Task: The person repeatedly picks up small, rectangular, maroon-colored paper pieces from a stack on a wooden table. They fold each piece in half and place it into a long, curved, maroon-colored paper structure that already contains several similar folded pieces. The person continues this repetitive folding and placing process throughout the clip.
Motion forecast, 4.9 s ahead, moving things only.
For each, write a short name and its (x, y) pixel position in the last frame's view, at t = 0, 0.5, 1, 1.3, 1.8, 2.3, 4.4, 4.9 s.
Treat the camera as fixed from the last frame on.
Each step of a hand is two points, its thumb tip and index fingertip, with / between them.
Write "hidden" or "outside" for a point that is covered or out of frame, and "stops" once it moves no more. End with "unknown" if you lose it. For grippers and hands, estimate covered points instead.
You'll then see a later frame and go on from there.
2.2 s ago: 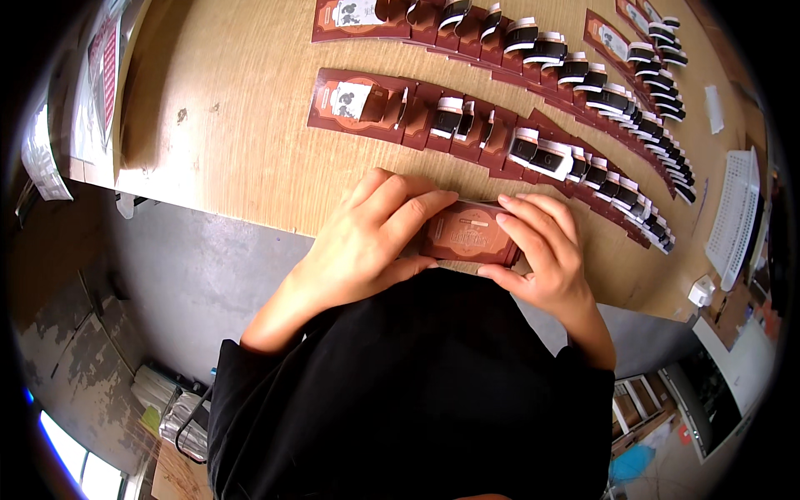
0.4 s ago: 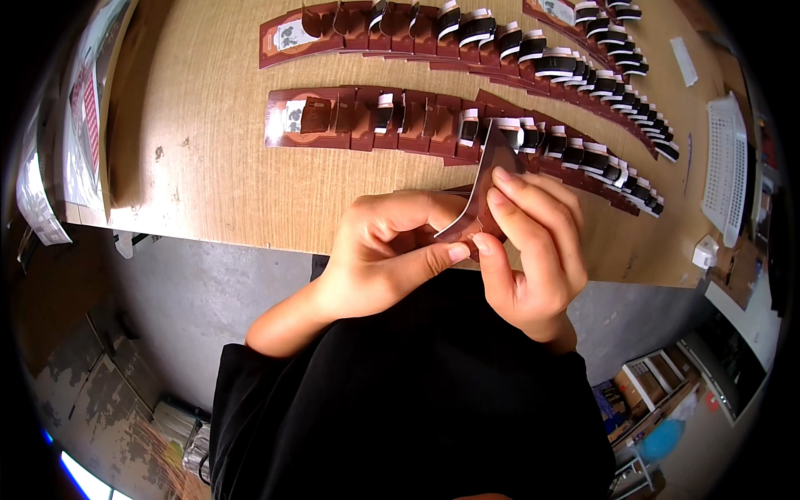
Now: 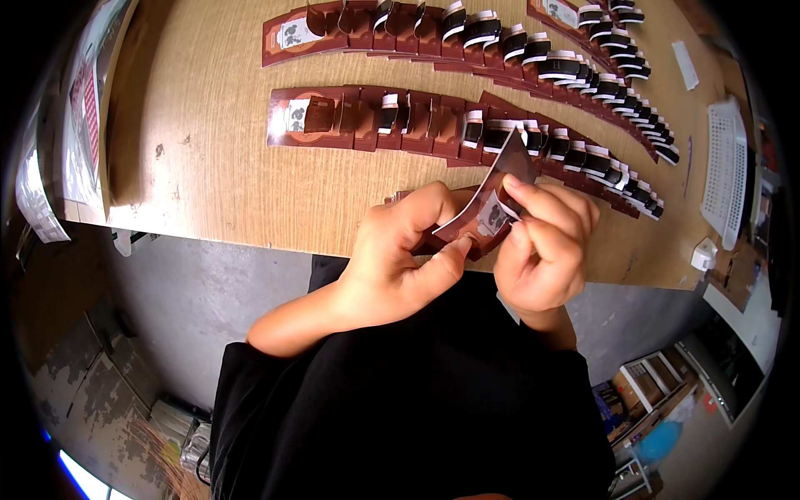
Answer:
maroon paper card with peel tab: (490, 206) (480, 212) (460, 221) (461, 222) (605, 168) outside hidden hidden
left hand: (461, 243)/(459, 236) (438, 243)/(432, 240) (425, 243)/(412, 239) (425, 247)/(413, 233) (375, 287)/(417, 229) (354, 280)/(403, 223) (375, 217)/(379, 199) (416, 231)/(426, 212)
right hand: (516, 211)/(528, 222) (564, 183)/(555, 190) (544, 202)/(553, 204) (544, 219)/(550, 209) (668, 160)/(666, 143) outside (481, 248)/(475, 196) (497, 252)/(502, 201)

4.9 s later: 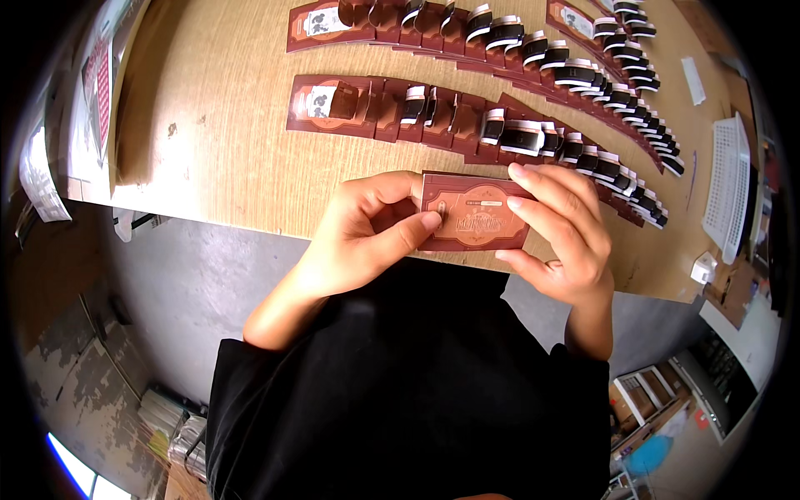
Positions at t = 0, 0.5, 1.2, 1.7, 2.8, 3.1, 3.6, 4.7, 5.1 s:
maroon paper card with peel tab: (474, 214) (499, 206) (497, 207) (497, 214) (490, 216) (543, 181) (557, 10) stops
maroon paper card with peel tab: hidden hidden hidden hidden hidden hidden (467, 187) (458, 206) (460, 208)
left hand: (434, 222)/(444, 204) (470, 250)/(482, 227) (471, 232)/(477, 226) (477, 238)/(464, 230) (458, 230)/(436, 222) (458, 249)/(473, 170) (344, 220)/(369, 176) (354, 198)/(365, 170) (367, 208)/(374, 188)
right hand: (509, 249)/(519, 197) (487, 225)/(528, 177) (538, 198)/(547, 214) (508, 214)/(531, 217) (563, 214)/(572, 181) (610, 178)/(612, 158) (601, 11)/(595, 8) (484, 257)/(493, 218) (489, 244)/(499, 208)

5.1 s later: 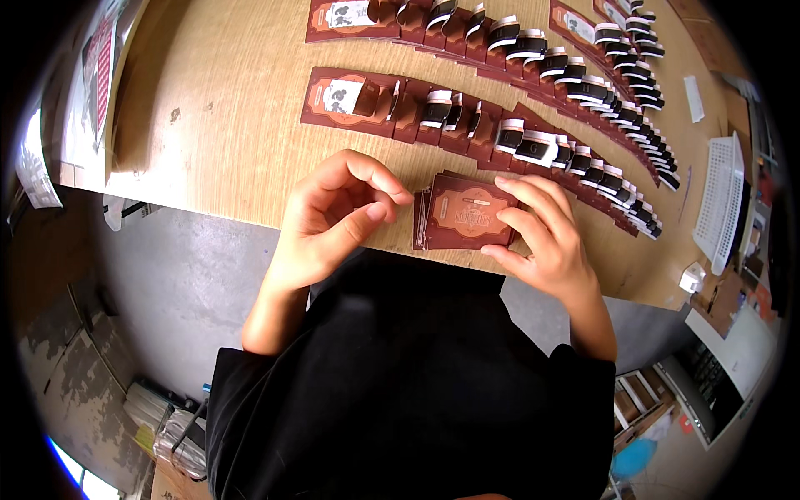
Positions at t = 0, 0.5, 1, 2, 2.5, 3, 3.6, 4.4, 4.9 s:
maroon paper card with peel tab: (472, 212) (479, 219) (498, 222) (515, 220) (510, 217) (501, 218) (493, 222) (489, 234) (561, 8)
left hand: (384, 209)/(393, 189) (395, 211)/(404, 186) (451, 243)/(465, 222) (482, 244)/(487, 233) (483, 242)/(470, 236) (478, 241)/(463, 234) (462, 240)/(451, 236) (439, 238)/(444, 225) (393, 250)/(422, 210)
right hand: (494, 248)/(509, 214) (501, 253)/(515, 215) (507, 255)/(539, 205) (551, 215)/(553, 217) (513, 215)/(530, 225) (525, 207)/(537, 228) (567, 203)/(569, 215) (553, 251)/(559, 230) (619, 24)/(617, 21)

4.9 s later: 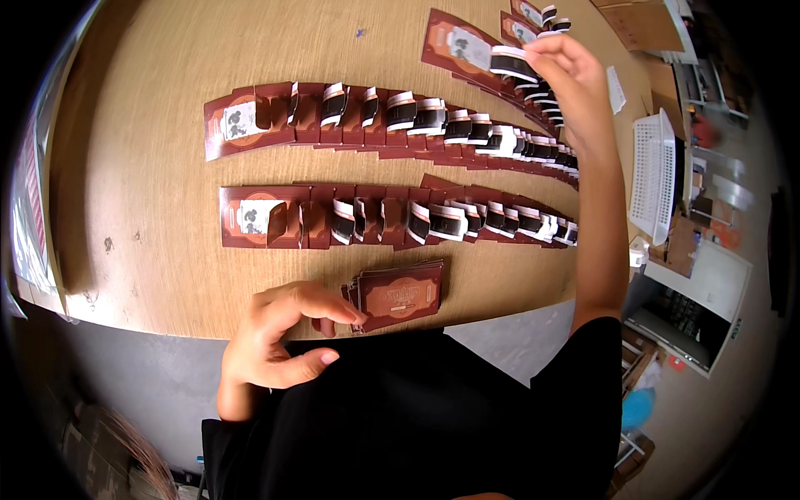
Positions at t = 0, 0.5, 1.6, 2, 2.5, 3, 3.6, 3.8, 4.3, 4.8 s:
maroon paper card with peel tab: (401, 296) (401, 296) (400, 297) (406, 303) (422, 334) (417, 307) (432, 282) (434, 287) (441, 305) (437, 308)
left hand: (332, 353)/(347, 318) (322, 346)/(336, 312) (325, 315)/(333, 303) (343, 312)/(344, 288) (376, 333)/(382, 327) (401, 374)/(403, 282) (422, 320)/(426, 302) (417, 326)/(414, 318) (431, 356)/(426, 328) (431, 352)/(425, 334)
right hand: (529, 54)/(526, 50) (511, 48)/(513, 48) (421, 315)/(432, 291) (427, 311)/(435, 283) (439, 340)/(456, 293) (441, 323)/(461, 297) (431, 312)/(440, 281) (430, 314)/(443, 283) (434, 325)/(451, 304) (437, 325)/(447, 305)

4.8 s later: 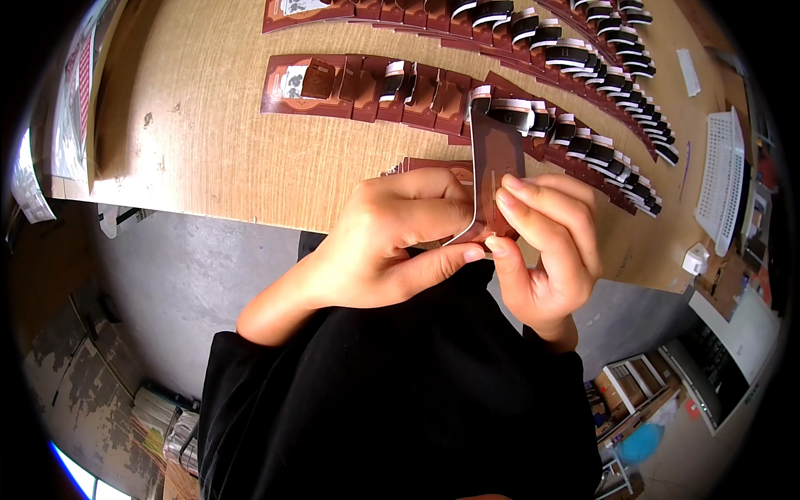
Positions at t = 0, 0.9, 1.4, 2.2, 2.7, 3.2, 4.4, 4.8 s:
maroon paper card with peel tab: (492, 179) (462, 187) (456, 190) (453, 192) (490, 235) (246, 95) (282, 85) (282, 85)
maroon paper card with peel tab: hidden hidden hidden hidden (442, 191) (442, 191) (456, 196) (466, 199)
left hand: (475, 262)/(472, 235) (434, 208)/(420, 206) (422, 200)/(389, 199) (288, 169)/(303, 118) (149, 163)/(169, 139) (156, 155)/(165, 138) (168, 211)/(180, 194) (281, 246)/(296, 203)
right hand: (488, 225)/(506, 192) (564, 177)/(562, 191) (548, 202)/(555, 176) (560, 193)/(552, 174) (580, 225)/(579, 202) (326, 74)/(313, 62) (477, 236)/(483, 195) (482, 233)/(491, 193)

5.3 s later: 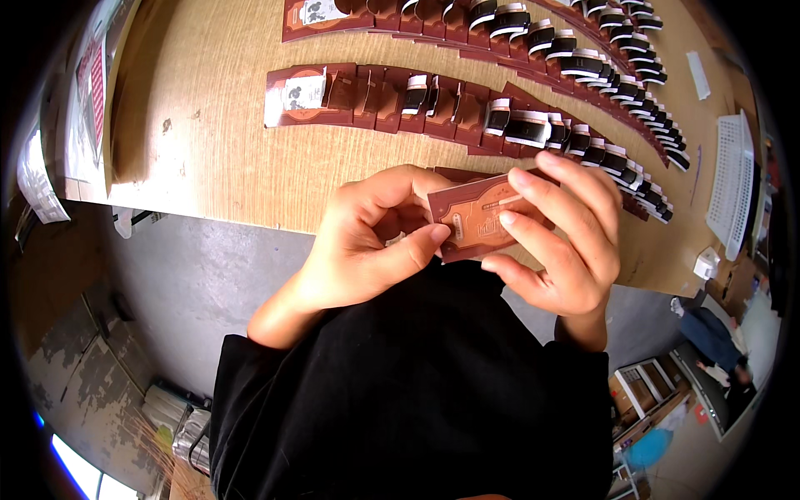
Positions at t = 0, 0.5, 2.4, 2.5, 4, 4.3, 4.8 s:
maroon paper card with peel tab: (488, 215) (508, 200) (474, 204) (479, 257) (367, 181) (423, 226) (568, 253)
left hand: (443, 232)/(455, 211) (471, 265)/(480, 242) (410, 228)/(429, 189) (402, 229)/(423, 176) (368, 248)/(425, 120) (362, 289)/(418, 130) (354, 283)/(412, 180)
right hand: (497, 244)/(521, 213) (494, 233)/(526, 204) (552, 234)/(557, 223) (569, 225)/(575, 213) (507, 176)/(492, 145) (557, 228)/(553, 193) (653, 261)/(652, 244)

